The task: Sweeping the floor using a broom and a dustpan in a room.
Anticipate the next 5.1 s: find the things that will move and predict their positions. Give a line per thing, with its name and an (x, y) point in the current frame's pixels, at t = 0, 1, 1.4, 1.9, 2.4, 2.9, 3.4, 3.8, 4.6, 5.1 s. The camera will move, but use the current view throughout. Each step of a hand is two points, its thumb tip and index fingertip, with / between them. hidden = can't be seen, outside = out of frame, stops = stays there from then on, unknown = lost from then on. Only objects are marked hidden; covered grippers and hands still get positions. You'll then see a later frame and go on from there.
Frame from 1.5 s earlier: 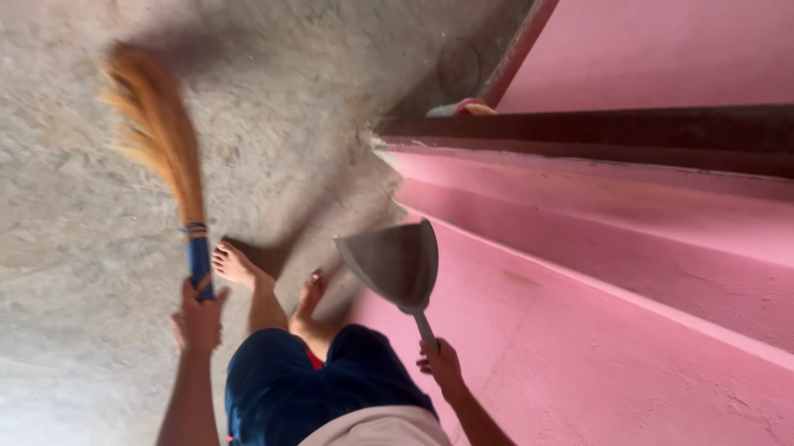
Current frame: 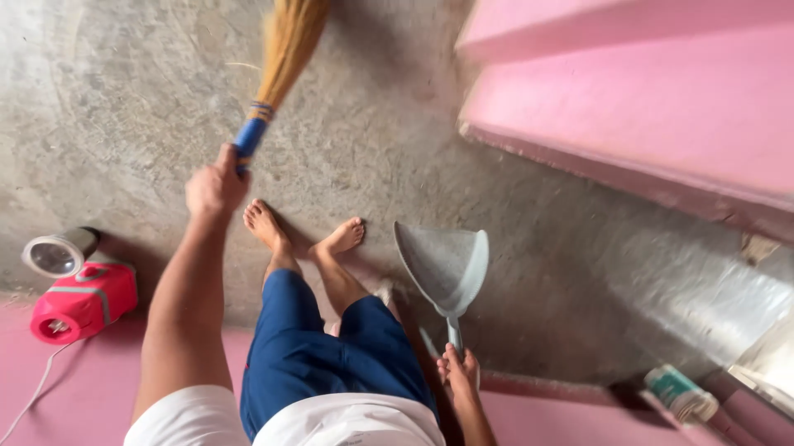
straw broom with blue handle: (275, 84) outside outside outside outside outside outside outside outside outside
grey plastic dustpan: (444, 269) (451, 88) (489, 11) outside outside outside outside outside outside outside
left hand: (246, 171)/(229, 154) (273, 28)/(255, 34) outside outside outside outside outside outside outside outside
right hand: (450, 344)/(448, 351) (467, 179)/(464, 195) (525, 103)/(525, 118) (548, 52)/(544, 69) outside outside outside outside outside outside

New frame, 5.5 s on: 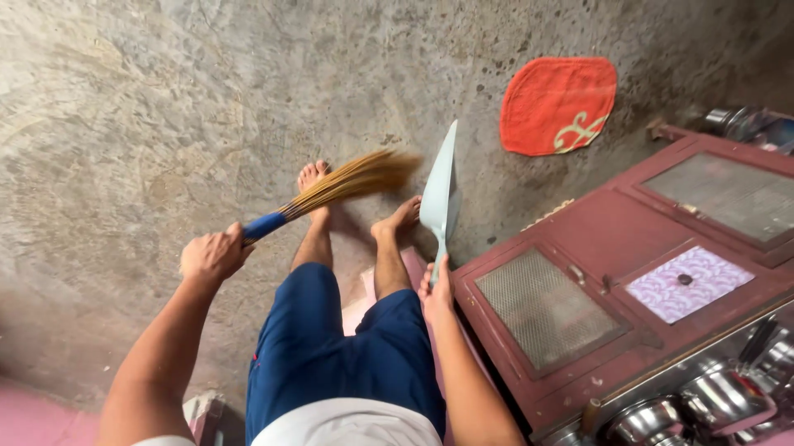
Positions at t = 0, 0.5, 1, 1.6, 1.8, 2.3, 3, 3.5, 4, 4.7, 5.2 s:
straw broom with blue handle: (325, 191) (322, 63) (343, 17) (303, 167) (354, 104) outside (270, 62) (226, 122) (148, 102) outside outside
grey plastic dustpan: (442, 192) (473, 190) (512, 140) (553, 58) (566, 22) outside outside outside outside outside outside
left hand: (252, 243)/(231, 237) (268, 153)/(242, 153) (301, 108)/(277, 117) (402, 200)/(399, 206) (451, 131)/(448, 136) outside (381, 28)/(359, 44) (358, 109)/(356, 125) (244, 94)/(237, 104) outside outside
right hand: (447, 256)/(431, 266) (464, 265)/(462, 271) (509, 219)/(509, 233) (574, 141)/(578, 155) (593, 113)/(602, 129) (692, 7)/(700, 26) outside outside outside outside/(675, 14) outside

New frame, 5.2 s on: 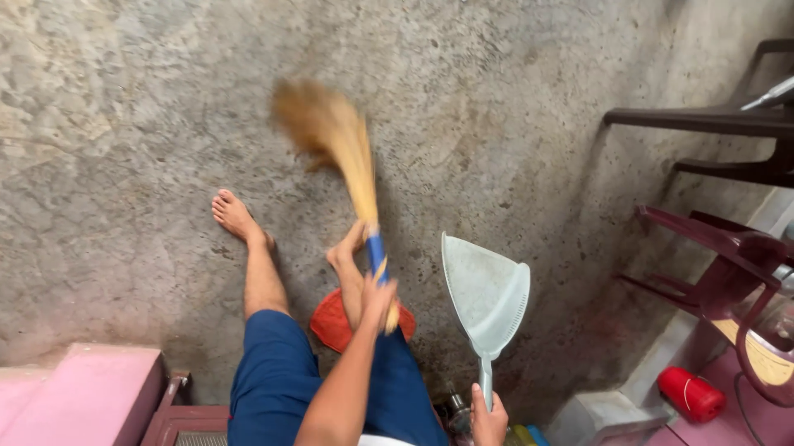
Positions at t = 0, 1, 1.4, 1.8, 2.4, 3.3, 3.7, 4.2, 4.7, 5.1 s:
straw broom with blue handle: (356, 176) (361, 112) (337, 7) (466, 92) outside (325, 41) (346, 22) outside outside outside
grey plastic dustpan: (486, 295) (510, 258) (530, 210) (556, 162) (595, 134) outside outside outside outside outside
left hand: (395, 281)/(383, 272) (295, 152)/(277, 147) (285, 84)/(253, 78) (413, 156)/(391, 148) (400, 88)/(370, 92) (397, 124)/(377, 135) (401, 97)/(375, 96) (341, 14)/outside (452, 67)/(418, 63) (459, 31)/(428, 34)
right hand: (475, 386)/(472, 395) (499, 348)/(498, 364) (521, 299)/(517, 313) (557, 248)/(555, 260) (616, 212)/(615, 223) outside outside outside outside outside

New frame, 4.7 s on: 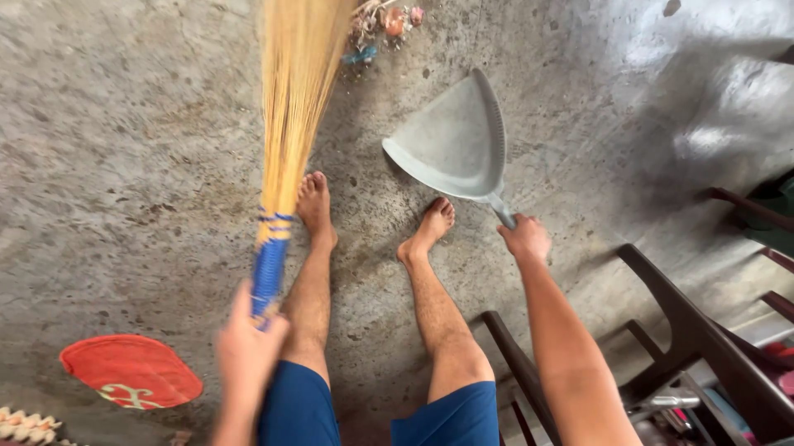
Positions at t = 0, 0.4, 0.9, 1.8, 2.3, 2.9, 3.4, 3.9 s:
straw broom with blue handle: (288, 155) (277, 143) (269, 130) (264, 124) (267, 129) (266, 125) (276, 127) (290, 134)
grey plastic dustpan: (455, 142) (438, 123) (427, 119) stops
small blue plastic clips: (361, 56) (361, 56) (361, 56) (366, 66) (344, 58) (371, 53) (393, 81) (426, 112)
left hand: (280, 316)/(250, 280) (325, 266)/(297, 240) (307, 253)/(278, 229) (293, 245)/(264, 218) (296, 244)/(268, 218) (294, 246)/(268, 220) (306, 249)/(278, 220) (319, 253)/(298, 227)
right hand: (498, 229)/(513, 219) (483, 212)/(488, 200) (387, 91)/(392, 87) (359, 77)/(365, 75) (343, 59)/(344, 50) (352, 48)/(357, 50) (393, 87)/(403, 82) (421, 92)/(416, 96)

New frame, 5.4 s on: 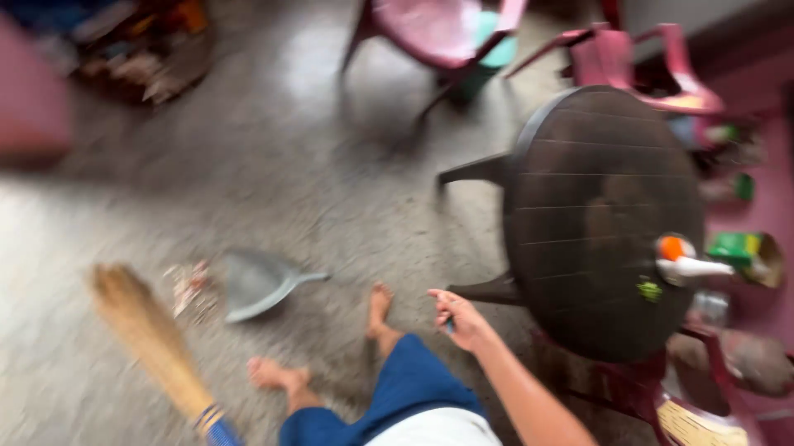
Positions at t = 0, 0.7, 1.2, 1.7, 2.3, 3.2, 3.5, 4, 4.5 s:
straw broom with blue handle: hidden (308, 223) (329, 181) (366, 193) (437, 173) (372, 137) (306, 171) (266, 158) (272, 162)
small blue plastic clips: (448, 326) (562, 217) (533, 267) (577, 293) (533, 186) hidden hidden hidden hidden
right hand: (441, 291)/(432, 292) (553, 198)/(550, 206) (547, 253)/(545, 263) (588, 286)/(587, 294) (518, 170)/(511, 156) (436, 141)/(424, 137) (463, 109)/(466, 111) (465, 29)/(450, 31) outside

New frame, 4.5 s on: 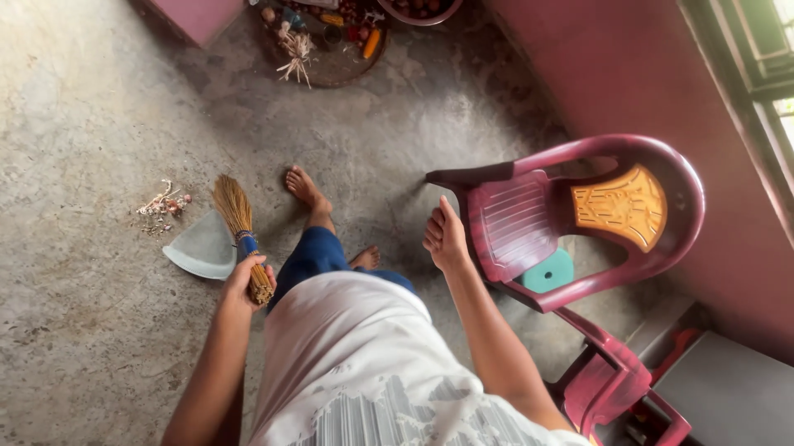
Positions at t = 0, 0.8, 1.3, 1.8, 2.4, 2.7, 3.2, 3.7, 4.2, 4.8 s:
straw broom with blue handle: (242, 230) (230, 125) (279, 121) (283, 132) (287, 144) (265, 145) (224, 308) (135, 425) (52, 348) (106, 287)
left hand: (263, 255)/(261, 262) (270, 170)/(267, 178) (337, 153)/(330, 162) unknown
right hand: (445, 198)/(441, 220) (354, 42)/(353, 55) (379, 68)/(377, 74) (364, 77)/(364, 67) (389, 101)/(396, 107) (413, 86)/(410, 90) (397, 170)/(394, 169) (259, 156)/(262, 153) (257, 303)/(272, 292) (235, 305)/(252, 287)

